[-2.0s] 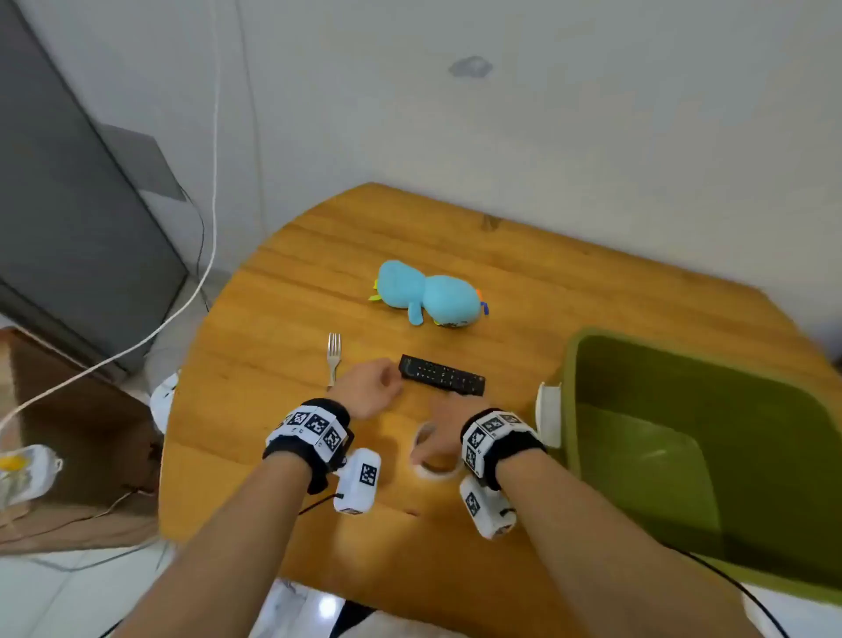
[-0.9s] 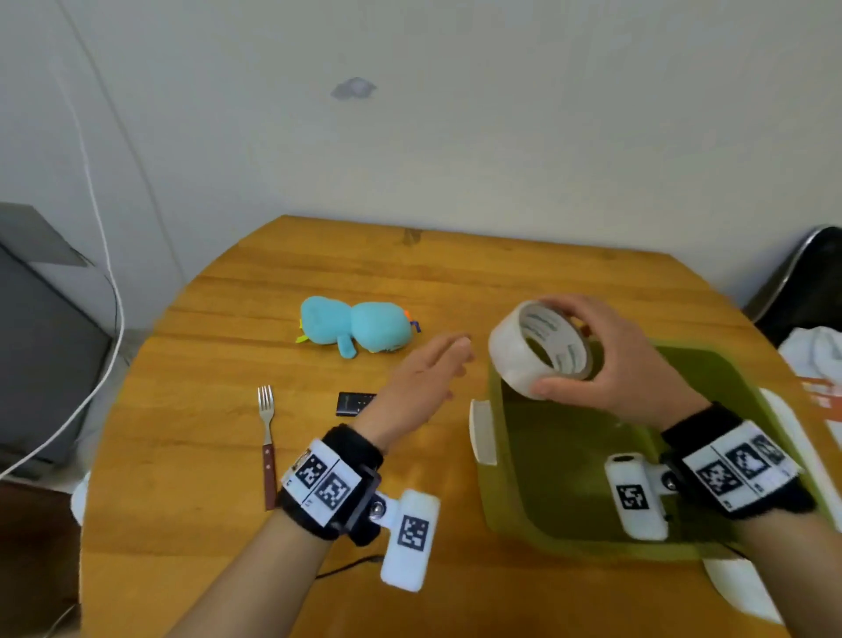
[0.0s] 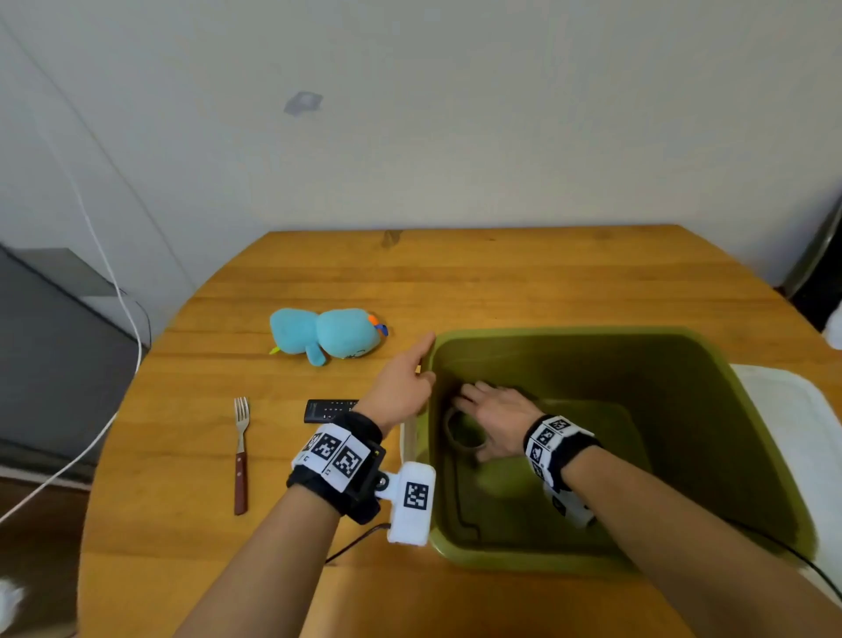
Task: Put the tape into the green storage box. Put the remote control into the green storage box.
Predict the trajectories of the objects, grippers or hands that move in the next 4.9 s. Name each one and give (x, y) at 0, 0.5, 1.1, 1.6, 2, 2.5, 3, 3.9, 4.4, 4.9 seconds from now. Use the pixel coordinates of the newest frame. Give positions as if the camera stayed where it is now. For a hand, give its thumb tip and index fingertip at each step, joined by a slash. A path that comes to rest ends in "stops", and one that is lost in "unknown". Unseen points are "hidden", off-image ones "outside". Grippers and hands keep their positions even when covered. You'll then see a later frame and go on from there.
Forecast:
black remote control: (335, 410) (335, 410) (357, 410) (327, 355) (354, 271) (524, 268) (565, 427) (522, 408) (522, 411) (529, 407)
left hand: (430, 371)/(432, 328) (432, 370)/(433, 329) (346, 429)/(356, 389) (326, 388)/(318, 361) (367, 307)/(356, 265) (430, 284)/(443, 274) (454, 337)/(463, 328) (459, 339)/(461, 322) (447, 335)/(459, 322) (351, 312)/(348, 297)
right hand: (474, 457)/(455, 398) (466, 457)/(466, 405) (380, 339)/(395, 315) (363, 348)/(379, 331) (351, 292)/(376, 292) (528, 247)/(507, 243) (570, 431)/(556, 416) (556, 409)/(529, 394) (548, 407)/(535, 404) (519, 343)/(510, 330)

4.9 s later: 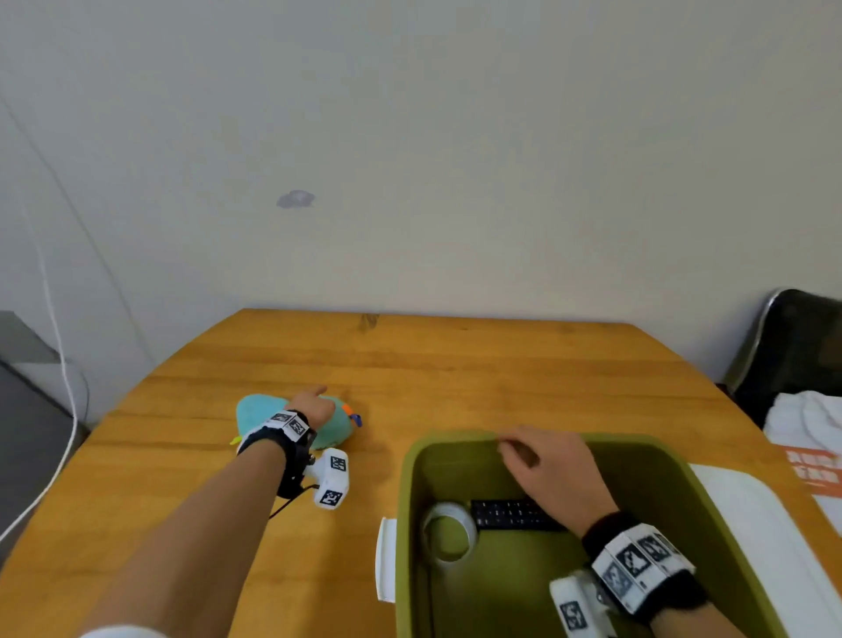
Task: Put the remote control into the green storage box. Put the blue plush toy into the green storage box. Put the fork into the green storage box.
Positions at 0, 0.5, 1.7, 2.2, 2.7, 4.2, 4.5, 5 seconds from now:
blue plush toy: (293, 418) (294, 423) (496, 443) (545, 553) (527, 575) (552, 570) stops
fork with wooden handle: (184, 556) (184, 556) (184, 556) (184, 556) (184, 556) (190, 549) (233, 499) (325, 427)
left hand: (326, 405)/(323, 387) (347, 421)/(326, 397) (443, 421)/(447, 424) (451, 432)/(445, 435) (449, 429)/(450, 432) (195, 563)/(181, 577) (237, 505)/(223, 509) (308, 434)/(340, 440)
right hand: (502, 453)/(492, 438) (454, 345)/(447, 341) (464, 450)/(466, 388) (530, 599)/(514, 528) (537, 630)/(499, 549) (240, 457)/(263, 470) (240, 477)/(258, 478) (341, 450)/(337, 441)

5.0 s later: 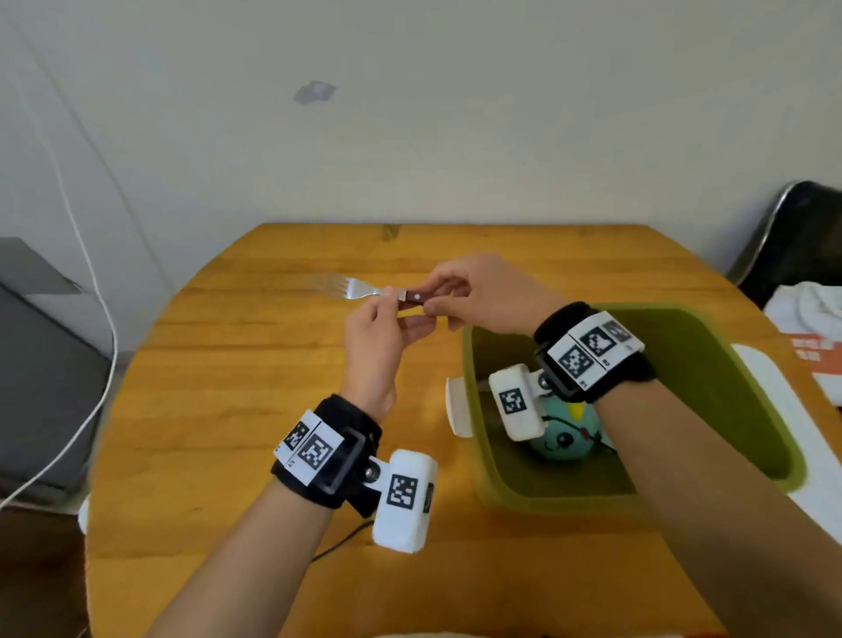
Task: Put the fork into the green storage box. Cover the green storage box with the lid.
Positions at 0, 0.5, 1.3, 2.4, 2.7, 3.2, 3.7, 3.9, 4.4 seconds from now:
fork with wooden handle: (399, 295) (581, 341) (559, 482) (544, 482) stops
white plastic lid: (796, 428) (796, 428) (796, 428) (796, 428) (796, 428) (798, 449) (796, 432) (839, 361) (820, 248)
left hand: (394, 291)/(420, 300) (500, 296)/(504, 304) (507, 302)/(498, 306) (598, 284)/(594, 303) (673, 297)/(660, 314) (694, 302)/(673, 323) (690, 302)/(693, 312) (677, 284)/(686, 289) (570, 204)/(592, 217)
right hand: (424, 304)/(418, 299) (590, 347)/(585, 349) (562, 463)/(580, 458) (617, 331)/(617, 336) (793, 283)/(787, 295) (729, 414)/(739, 411) (742, 391)/(758, 405) (784, 335)/(808, 339) (740, 255)/(738, 226)

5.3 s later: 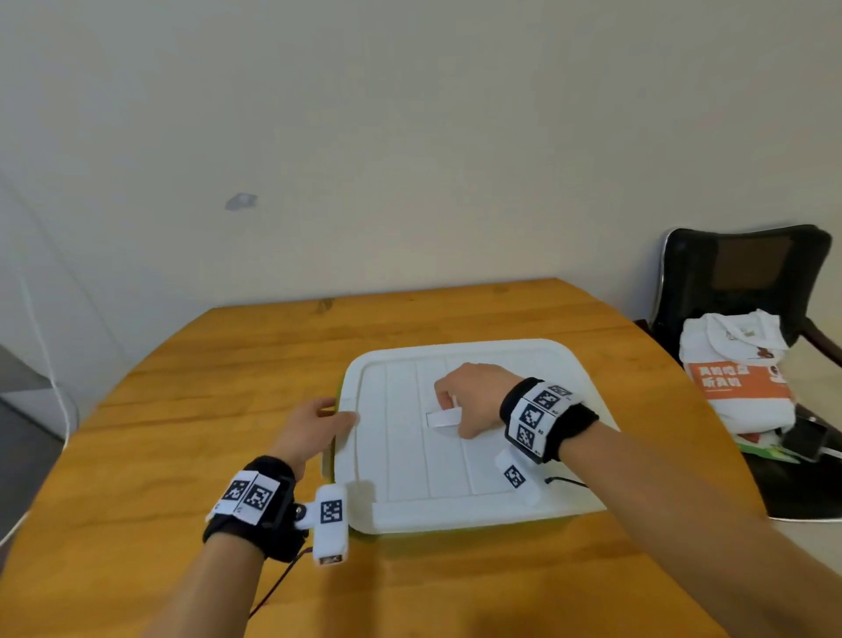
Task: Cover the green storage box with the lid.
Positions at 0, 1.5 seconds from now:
green storage box: (460, 529) (489, 536)
left hand: (356, 414)/(343, 402) (349, 422)/(337, 453)
right hand: (465, 427)/(451, 409) (573, 404)/(590, 417)

